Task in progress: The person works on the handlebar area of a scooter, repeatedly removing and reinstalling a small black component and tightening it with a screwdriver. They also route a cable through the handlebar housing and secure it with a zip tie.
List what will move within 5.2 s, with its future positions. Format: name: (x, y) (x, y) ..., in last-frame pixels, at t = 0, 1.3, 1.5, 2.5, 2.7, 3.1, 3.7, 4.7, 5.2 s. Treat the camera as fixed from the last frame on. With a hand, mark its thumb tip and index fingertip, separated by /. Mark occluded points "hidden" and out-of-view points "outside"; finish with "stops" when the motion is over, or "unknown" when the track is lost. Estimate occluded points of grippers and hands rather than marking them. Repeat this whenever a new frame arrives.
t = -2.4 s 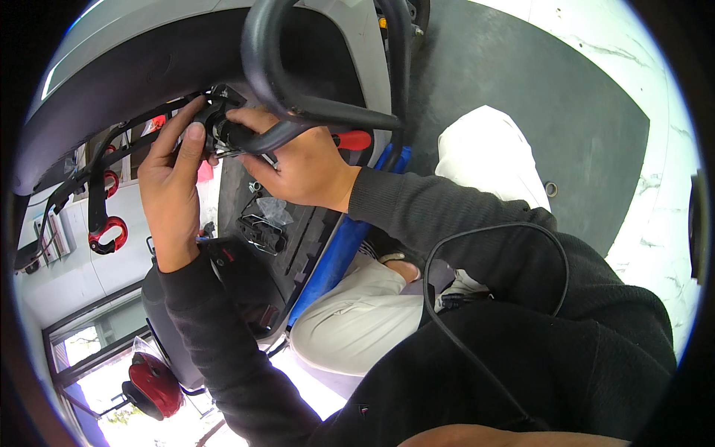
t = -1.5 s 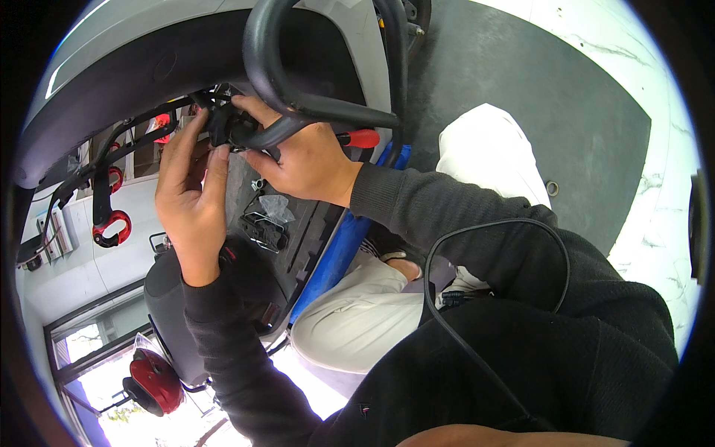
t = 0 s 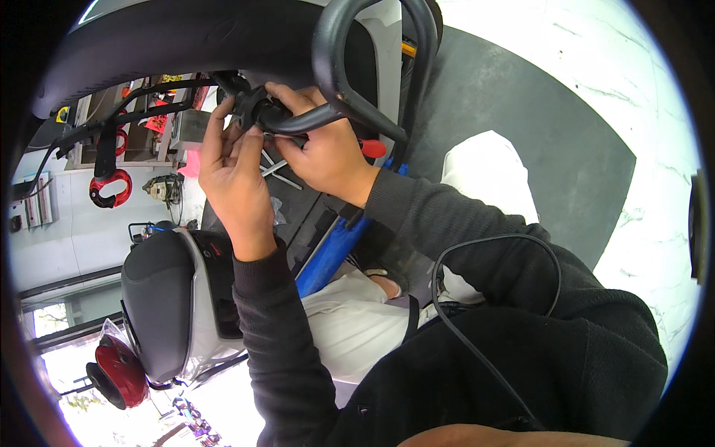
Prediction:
black plastic mounting clamp: (252, 108) (250, 104) (249, 103) (249, 102) (246, 102) (234, 99) (234, 98) (246, 106) (247, 104)
left hand: (256, 131)/(234, 101) (255, 124)/(229, 94) (254, 124)/(227, 96) (252, 124)/(229, 93) (246, 128)/(224, 96) (233, 130)/(213, 96) (238, 128)/(214, 97) (252, 133)/(226, 99) (253, 133)/(224, 97)
right hand: (278, 138)/(272, 89) (287, 141)/(291, 138) (286, 142)/(289, 138) (285, 140)/(283, 128) (289, 141)/(284, 127) (284, 148)/(281, 141) (280, 151)/(279, 149) (283, 149)/(280, 139) (280, 151)/(278, 154)

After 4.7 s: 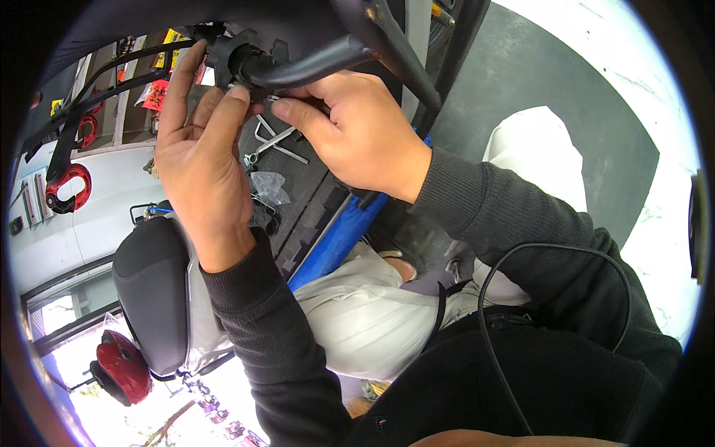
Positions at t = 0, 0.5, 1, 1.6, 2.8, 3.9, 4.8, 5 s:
black plastic mounting clamp: (231, 58) (232, 55) (232, 56) (233, 68) hidden (250, 39) hidden hidden
left hand: (239, 92)/(206, 53) (240, 92)/(204, 51) (247, 92)/(205, 51) (267, 85)/(218, 30) (319, 31)/outside (294, 69)/(245, 16) (282, 77)/(230, 7) (273, 107)/(223, 28)
right hand: (282, 111)/(278, 100) (279, 115)/(278, 120) (285, 118)/(283, 106) (423, 237)/(426, 230) (254, 159)/(254, 152) (366, 143)/(361, 130) (440, 195)/(457, 188) (439, 183)/(445, 175)

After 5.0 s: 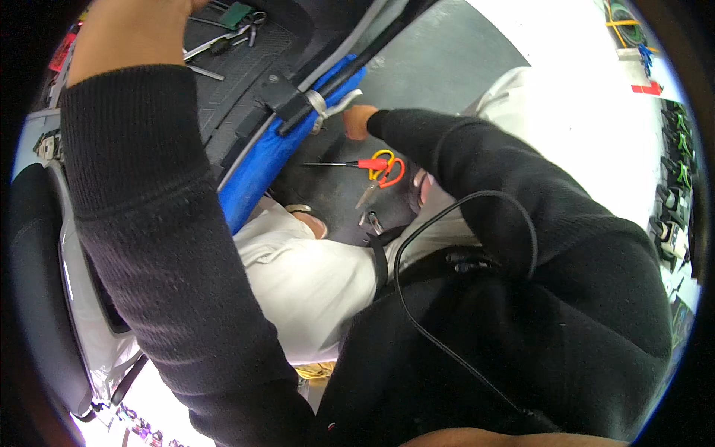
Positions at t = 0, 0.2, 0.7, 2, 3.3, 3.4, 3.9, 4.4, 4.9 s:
right hand: (348, 134)/(355, 127) (328, 144)/(331, 143) (332, 139)/(336, 137) (391, 22)/(369, 22) (373, 13)/(346, 16) (370, 14)/(347, 16) (385, 13)/(353, 15) (376, 1)/(342, 5) outside

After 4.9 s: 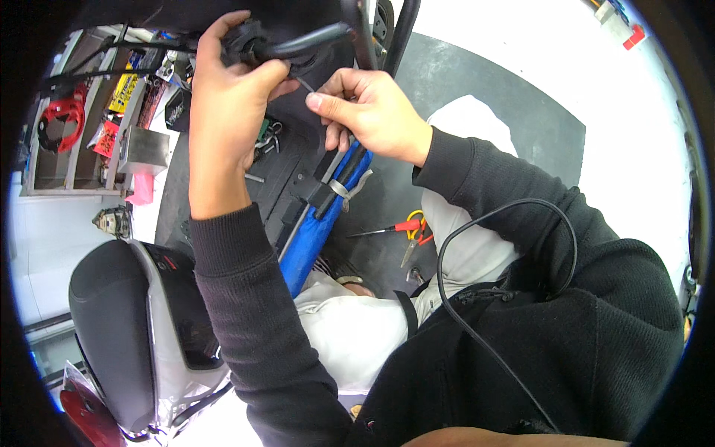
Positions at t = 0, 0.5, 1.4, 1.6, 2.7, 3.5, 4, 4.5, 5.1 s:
black plastic mounting clamp: (245, 44) (238, 48) (237, 49) (239, 48) (242, 53) (246, 54) (248, 54) (245, 49) (238, 60)
thin hex key: (313, 93) (303, 94) (296, 94) (296, 91) (292, 77) hidden hidden hidden (237, 93)
left hand: (284, 62)/(250, 20) (278, 67)/(241, 28) (271, 70)/(234, 30) (276, 67)/(233, 31) (277, 70)/(239, 32) (257, 32)/(266, 23) (248, 44)/(244, 29) (230, 59)/(243, 35) (216, 61)/(222, 43)
right hand: (310, 103)/(318, 111) (308, 103)/(309, 114) (305, 104)/(298, 106) (301, 98)/(291, 83) (300, 78)/(290, 82) (323, 76)/(326, 87) (271, 102)/(270, 112) (254, 94)/(259, 109) (248, 93)/(248, 106)

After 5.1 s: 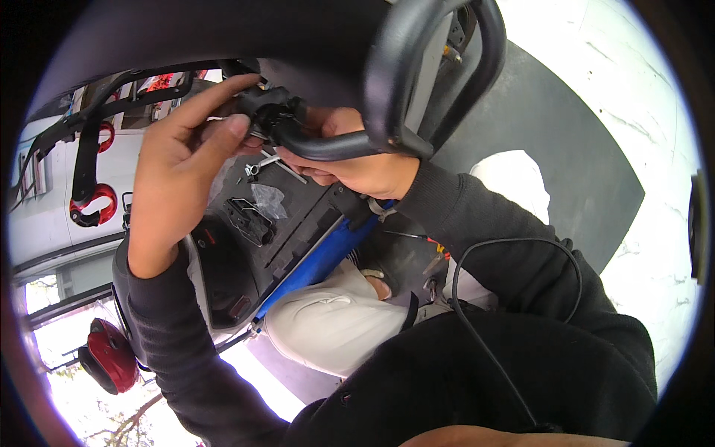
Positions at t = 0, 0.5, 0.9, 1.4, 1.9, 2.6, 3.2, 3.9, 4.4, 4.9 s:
black plastic mounting clamp: (268, 112) (264, 112) (262, 112) (267, 111) (271, 109) (271, 109) (272, 109) (276, 107) (283, 70) (283, 69)
thin hex key: (268, 150) hidden hidden hidden (289, 143) (296, 142) (295, 140) hidden hidden hidden
left hand: (240, 121)/(250, 84) (243, 134)/(233, 90) (253, 141)/(233, 95) (258, 136)/(238, 93) (266, 137)/(248, 93) (266, 130)/(249, 85) (265, 129)/(251, 82) (275, 128)/(267, 85) (296, 106)/(296, 64) (311, 99)/(302, 63)
right hand: (279, 156)/(281, 160) (277, 156)/(274, 157) (281, 153)/(270, 151) (293, 148)/(295, 137) (298, 149)/(313, 135) (303, 144)/(307, 141) (299, 146)/(306, 131) (311, 143)/(313, 126) (347, 97)/(342, 95) (351, 87)/(348, 82)

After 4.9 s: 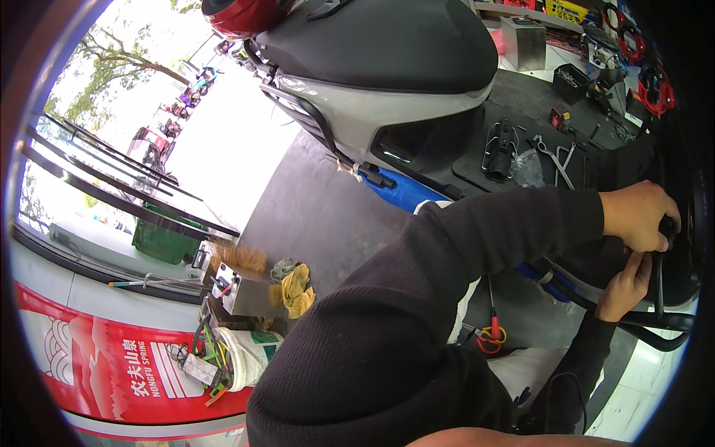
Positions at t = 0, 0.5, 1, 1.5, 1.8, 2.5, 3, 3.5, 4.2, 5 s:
black plastic mounting clamp: (667, 227) (670, 225) (668, 226) (664, 227) (662, 227) (653, 222) stops
left hand: (658, 251)/(666, 234) (660, 243)/(668, 232) (660, 249)/(659, 249) (658, 252)/(662, 240) (653, 239)/(666, 219) (646, 223)/(660, 200) (633, 228)/(662, 208) (633, 228)/(671, 223) (634, 229)/(676, 210) (632, 225)/(668, 219)
right hand: (641, 250)/(638, 241) (642, 247)/(638, 240) (644, 249)/(648, 246) (635, 255)/(644, 252) (625, 239)/(623, 237) (623, 228)/(628, 235) (625, 229)/(631, 241) (622, 227)/(630, 237) (622, 227)/(630, 225) (623, 226)/(622, 218)

